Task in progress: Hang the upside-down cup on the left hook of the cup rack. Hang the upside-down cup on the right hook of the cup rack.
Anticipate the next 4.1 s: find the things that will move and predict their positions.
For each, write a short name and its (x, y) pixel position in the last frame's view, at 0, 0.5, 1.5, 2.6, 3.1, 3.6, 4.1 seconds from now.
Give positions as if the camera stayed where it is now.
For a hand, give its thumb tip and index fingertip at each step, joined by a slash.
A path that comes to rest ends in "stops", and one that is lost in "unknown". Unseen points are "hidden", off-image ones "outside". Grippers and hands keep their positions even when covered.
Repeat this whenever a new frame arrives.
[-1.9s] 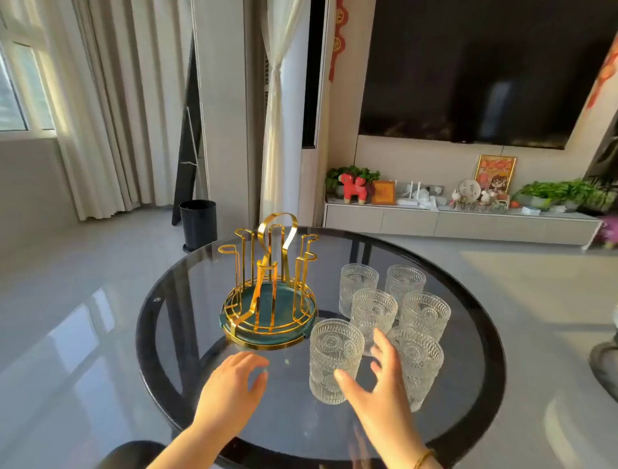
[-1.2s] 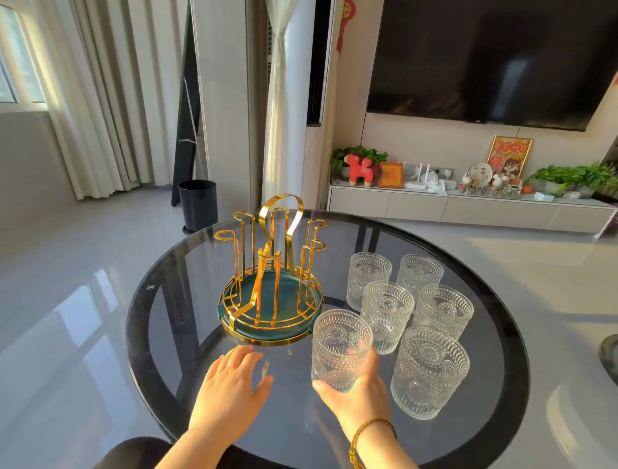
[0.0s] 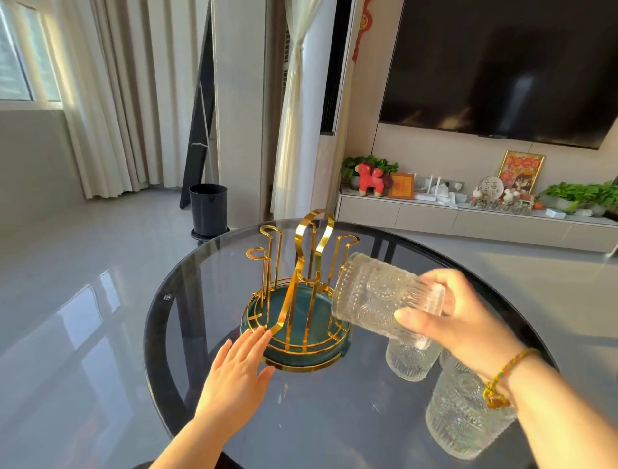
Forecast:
clear embossed glass cup: (386, 300) (345, 268) (309, 305) (307, 300) stops
clear embossed glass cup: (468, 411) (468, 411) (468, 411) (468, 404) (467, 404) (444, 310) (406, 265)
left hand: (275, 353)/(269, 314) (270, 351)/(264, 316) (267, 346)/(262, 314) (339, 426)/(330, 385) (323, 410)/(320, 374) (283, 290)/(277, 253) (269, 271)/(269, 233)
right hand: (381, 314)/(411, 284) (337, 265)/(348, 212) (287, 294)/(301, 248) (434, 435)/(498, 385) (437, 437)/(468, 392) (434, 342)/(459, 297) (405, 274)/(425, 235)

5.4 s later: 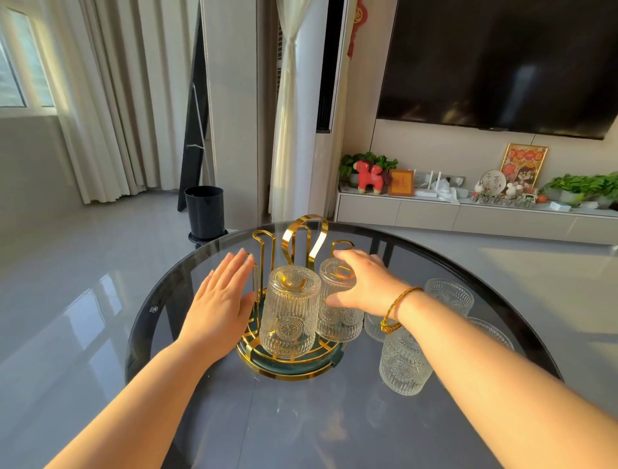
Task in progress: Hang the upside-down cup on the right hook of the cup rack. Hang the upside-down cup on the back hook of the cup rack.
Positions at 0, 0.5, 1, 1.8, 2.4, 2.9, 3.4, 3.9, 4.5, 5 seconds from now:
gold cup rack with green tray: (292, 306) (292, 306) (292, 306) (292, 306) (291, 307) (280, 317) (271, 322) (273, 320) (275, 317) (300, 310)
clear embossed glass cup: (340, 300) (357, 312) stops
clear embossed glass cup: (406, 361) (406, 361) (415, 358) (409, 343) (438, 264) (395, 246) (347, 267) (343, 287) (288, 327) (288, 327)
left hand: (253, 283)/(249, 244) (269, 403)/(276, 376) (297, 406)/(293, 376) (273, 393)/(280, 382) (308, 218)/(308, 201) (288, 222)/(303, 213) (275, 224)/(293, 213) (281, 229)/(297, 213) (270, 226)/(269, 218) (302, 224)/(302, 220)
right hand: (322, 296)/(331, 246) (411, 363)/(417, 330) (381, 389)/(415, 358) (381, 364)/(415, 337) (416, 273)/(448, 260) (377, 251)/(394, 215) (322, 276)/(328, 227) (315, 293)/(322, 245) (318, 246)/(304, 228) (349, 264)/(332, 239)

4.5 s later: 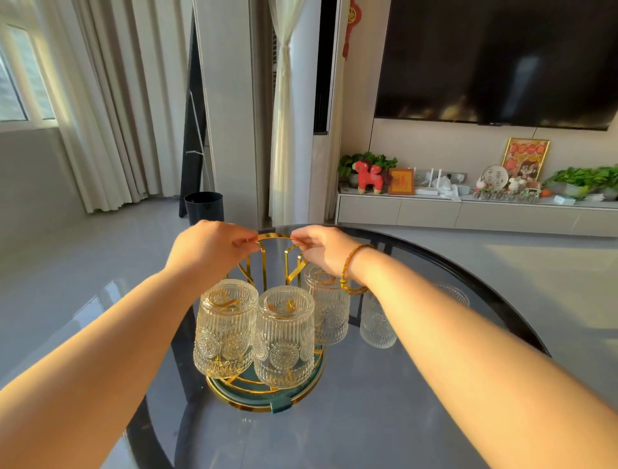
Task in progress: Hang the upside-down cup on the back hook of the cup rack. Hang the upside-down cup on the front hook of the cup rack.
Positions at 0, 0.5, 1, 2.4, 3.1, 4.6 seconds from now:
gold cup rack with green tray: (267, 325) (293, 317) (297, 326) (284, 315) stops
clear embossed glass cup: (469, 375) (469, 375) (469, 375) (469, 359) (465, 357) (303, 313)
left hand: (257, 236)/(256, 227) (291, 231)/(291, 228) (305, 235)/(294, 226) (336, 407)/(335, 371) (325, 415)/(325, 375) (297, 417)/(295, 382)
right hand: (306, 254)/(292, 236) (336, 272)/(320, 246) (320, 277)/(304, 260) (432, 377)/(496, 359) (439, 380)/(461, 350) (286, 308)/(302, 260)

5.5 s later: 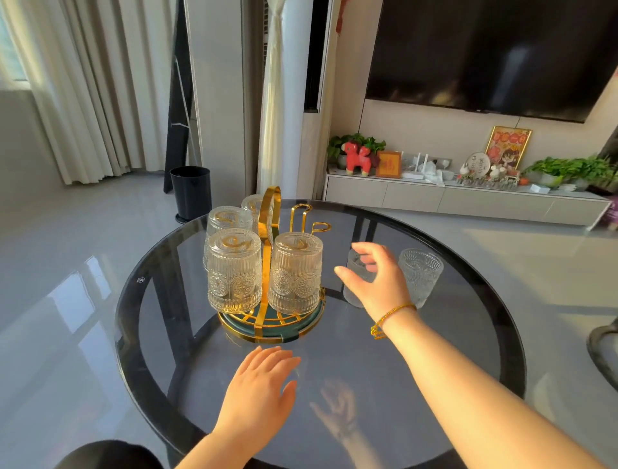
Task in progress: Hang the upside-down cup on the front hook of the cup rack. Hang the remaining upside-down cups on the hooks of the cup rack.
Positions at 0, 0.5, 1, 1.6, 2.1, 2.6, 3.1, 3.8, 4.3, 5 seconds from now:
clear embossed glass cup: (360, 278) (360, 278) (367, 272) (374, 286) (382, 241) (349, 217) (323, 232) (323, 245) (327, 249) (327, 249)
left hand: (305, 394)/(308, 360) (328, 352)/(329, 329) (328, 353)/(329, 327) (328, 349)/(334, 329) (289, 222)/(290, 198) (277, 199)/(272, 174) (278, 201)/(275, 174) (278, 200)/(275, 173) (285, 203)/(276, 176) (279, 197)/(280, 178)
right hand: (334, 268)/(347, 247) (355, 314)/(387, 290) (343, 292)/(378, 269) (354, 300)/(378, 285) (377, 248)/(397, 237) (345, 215)/(360, 181) (311, 234)/(314, 197) (309, 241)/(306, 209) (361, 260)/(376, 230) (389, 296)/(434, 280)

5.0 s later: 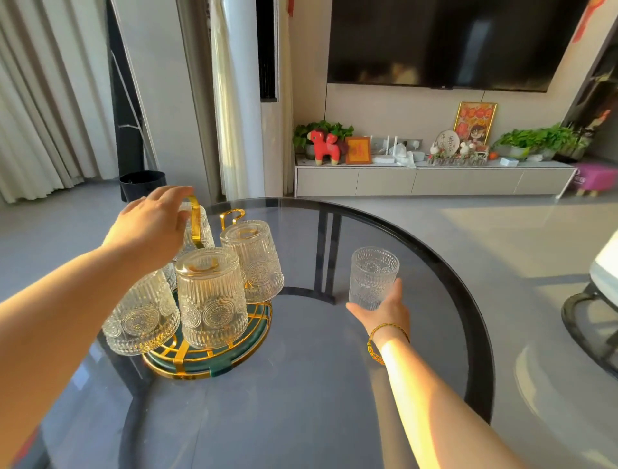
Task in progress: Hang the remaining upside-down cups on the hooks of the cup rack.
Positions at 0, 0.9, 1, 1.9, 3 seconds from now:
clear embossed glass cup: (373, 278) (347, 255) (338, 236) (202, 169) (228, 218)
left hand: (184, 208)/(189, 183) (183, 210)/(190, 186) (183, 213)/(190, 186) (183, 206)/(189, 179) (198, 196)/(203, 174)
right hand: (344, 304)/(394, 279) (341, 282)/(356, 266) (337, 260)/(356, 239) (219, 170)/(247, 163) (224, 221)/(247, 197)

